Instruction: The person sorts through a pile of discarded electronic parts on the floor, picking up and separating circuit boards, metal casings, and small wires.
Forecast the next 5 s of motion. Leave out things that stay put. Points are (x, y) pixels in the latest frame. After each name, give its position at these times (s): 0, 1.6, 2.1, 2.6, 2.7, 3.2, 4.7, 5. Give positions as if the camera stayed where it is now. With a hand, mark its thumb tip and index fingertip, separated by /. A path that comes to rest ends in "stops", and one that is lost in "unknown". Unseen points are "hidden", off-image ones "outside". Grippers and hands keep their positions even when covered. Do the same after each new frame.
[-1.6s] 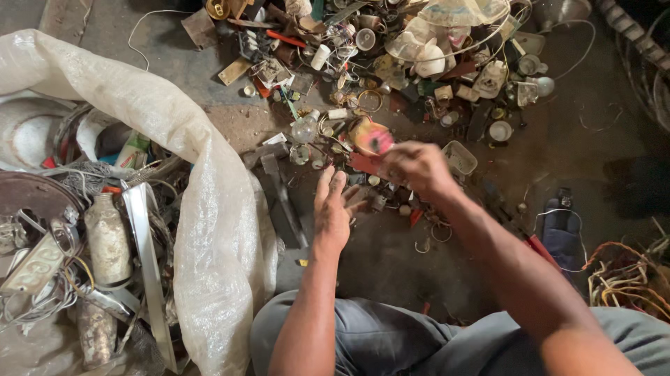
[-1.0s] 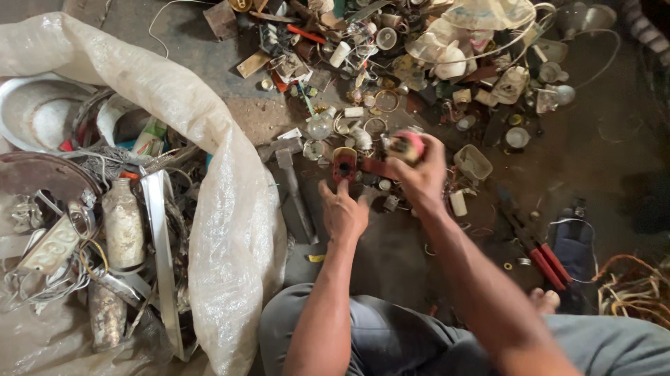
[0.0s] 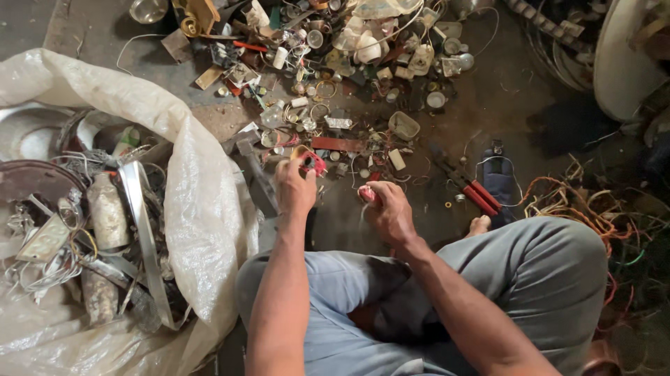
yellow and pink plastic casing: (367, 193) (387, 178) hidden hidden hidden hidden hidden hidden
red and yellow plastic shell: (309, 160) (361, 183) hidden hidden hidden hidden hidden hidden
stiff grey wire: hidden hidden (316, 146) (363, 141) (372, 164) (379, 198) (485, 155) hidden
left hand: (312, 170)/(302, 161) (332, 170)/(335, 180) (307, 169)/(306, 155) (352, 178)/(358, 166) (374, 203)/(382, 195) (323, 284)/(325, 273) (347, 186)/(350, 186) (365, 176)/(354, 171)
right hand: (369, 196)/(368, 184) (386, 186)/(383, 169) unknown

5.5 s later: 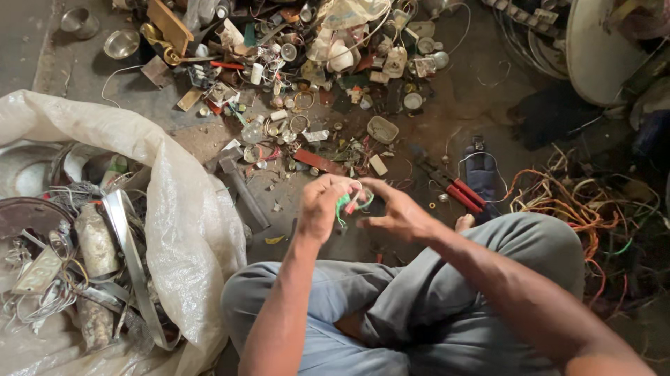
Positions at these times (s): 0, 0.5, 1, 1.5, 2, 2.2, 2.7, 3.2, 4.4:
bunch of thin green and pink wires: (347, 204) (358, 220) (325, 211) (327, 199) (316, 209) (322, 206) (325, 213) (335, 212) hidden
white cylinder with black fitting: (378, 165) (378, 165) (379, 159) (347, 203) (394, 195) (364, 235) (355, 264) stops
left hand: (342, 186)/(352, 190) (349, 211)/(342, 217) (315, 203)/(315, 195) (334, 198)/(336, 209) (306, 200)/(305, 205) (325, 208)/(306, 203) (313, 202)/(307, 194) (336, 208)/(336, 203) (347, 214)/(345, 192)
right hand: (364, 222)/(361, 180) (377, 219)/(388, 209) (381, 162)/(389, 157) (360, 213)/(362, 198) (395, 207)/(404, 192) (377, 241)/(374, 224) (363, 227)/(361, 202) (343, 222)/(342, 202) (351, 210)/(351, 200)

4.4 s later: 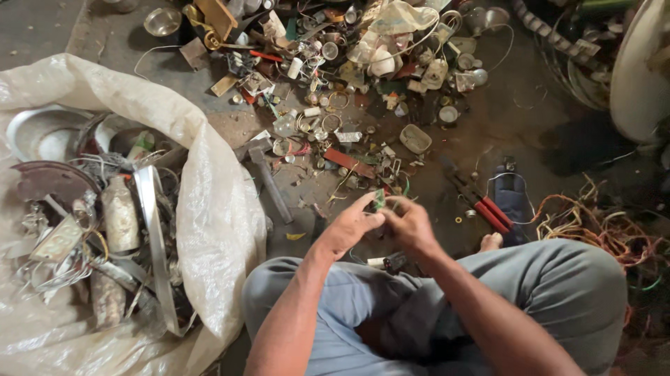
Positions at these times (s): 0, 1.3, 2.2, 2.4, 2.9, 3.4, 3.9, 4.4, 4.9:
flat red strip: (349, 163) hidden (311, 185) (305, 182) (314, 182) (314, 183) (340, 186) (296, 196) (283, 202)
small green circuit board: (378, 200) (303, 178) hidden hidden hidden hidden hidden hidden hidden
narrow circuit board with wires: hidden (346, 172) (349, 163) (359, 151) (377, 152) (403, 165) (353, 197) (303, 185) (296, 195)
left hand: (377, 215)/(374, 194) (307, 169)/(296, 159) (320, 180)/(319, 181) (312, 176)/(314, 174) (321, 173)/(324, 176) (327, 178)/(326, 177) (355, 186)/(361, 185) (305, 179)/(315, 168) (290, 192)/(305, 177)
right hand: (382, 211)/(380, 201) (364, 173)/(363, 170) (361, 163)/(360, 159) (370, 162)/(371, 157) (391, 157)/(390, 154) (418, 171)/(421, 158) (358, 227)/(350, 211) (392, 185)/(391, 179) (324, 194)/(317, 180)

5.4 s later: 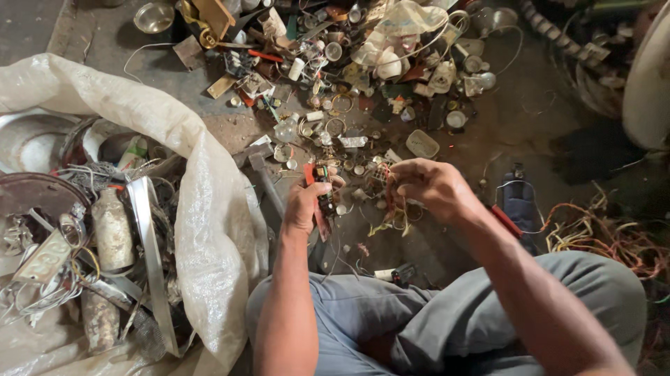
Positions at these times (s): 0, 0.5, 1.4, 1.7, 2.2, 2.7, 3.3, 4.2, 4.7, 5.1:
flat red strip: (316, 202) (324, 208) (341, 222) (342, 225) (341, 217) (344, 218) (340, 208) stops
narrow circuit board with wires: (326, 191) (334, 200) (355, 213) (352, 220) (352, 208) (352, 213) (350, 208) (354, 206) stops
grey stringy tangle: hidden (388, 208) (397, 187) (420, 175) (397, 193) (396, 188) (433, 202) (466, 195) (487, 192) (435, 200)
left hand: (322, 186)/(328, 170) (334, 193)/(345, 179) (359, 210)/(366, 202) (360, 215)/(363, 211) (353, 204)/(365, 195) (359, 213)/(368, 204) (353, 198)/(359, 194) stops
right hand: (399, 190)/(391, 171) (404, 211)/(396, 199) (422, 170)/(424, 163) (464, 146)/(471, 138) (409, 192)/(398, 177) (412, 185)/(408, 186) (438, 183)/(433, 188) (448, 219)/(447, 214) (509, 185)/(500, 181) (444, 187)/(429, 191)

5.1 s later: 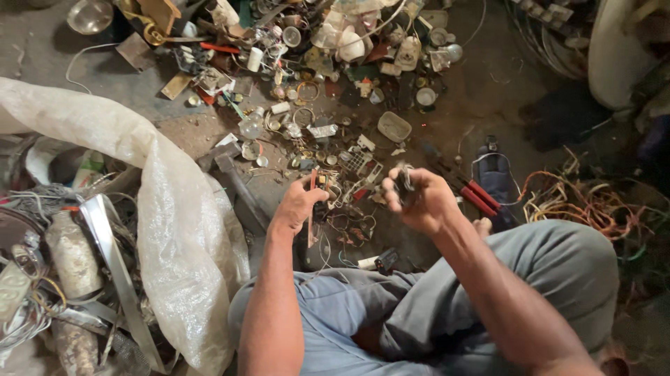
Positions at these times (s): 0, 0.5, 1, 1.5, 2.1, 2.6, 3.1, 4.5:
flat red strip: (312, 206) (312, 202) (317, 212) (295, 203) (279, 190) (281, 194) stops
narrow circuit board with wires: (321, 195) (322, 196) (326, 201) (303, 188) (281, 177) (285, 183) stops
grey stringy tangle: (404, 184) (364, 233) (383, 193) (365, 200) (522, 75) hidden hidden hidden
small beige pronged part: hidden hidden hidden hidden hidden (351, 131) (361, 143) hidden
small white rectangular board: (323, 131) (323, 131) (323, 131) (323, 131) (323, 131) (323, 131) (323, 131) (310, 133)
left hand: (324, 193)/(330, 186) (325, 193)/(330, 189) (328, 195)/(336, 183) (301, 183)/(308, 173) (273, 168)/(277, 160) (277, 174)/(281, 167) stops
right hand: (413, 169)/(398, 176) (361, 202)/(350, 227) (414, 166)/(378, 171) (391, 172)/(356, 180) (476, 92)/(466, 96) (353, 145)/(350, 133) (370, 135)/(363, 132) (310, 141)/(307, 127)

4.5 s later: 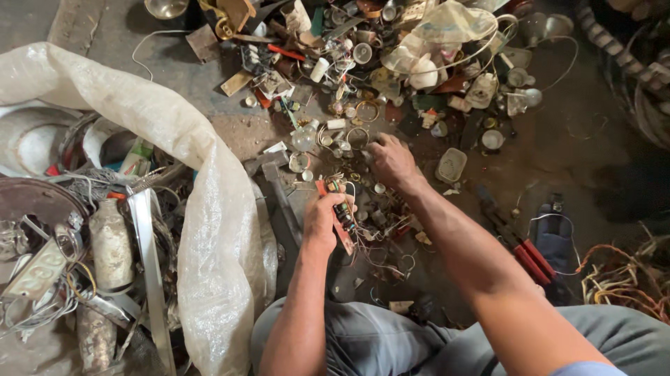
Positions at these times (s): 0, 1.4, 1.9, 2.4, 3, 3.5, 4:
flat red strip: (335, 217) (430, 242) hidden hidden hidden hidden hidden
narrow circuit board with wires: (343, 206) (447, 249) hidden hidden hidden hidden hidden
small white rectangular board: (370, 154) (399, 223) stops
short red wire bundle: hidden hidden hidden (377, 252) (407, 249) (534, 230) (441, 247)
left hand: (337, 195)/(341, 187) (392, 228)/(409, 228) (380, 233)/(377, 227) (365, 243)/(361, 237) (397, 254)/(392, 249) (317, 241)/(309, 237) (427, 266)/(429, 258)
right hand: (368, 163)/(368, 147) (446, 272)/(448, 256) unknown

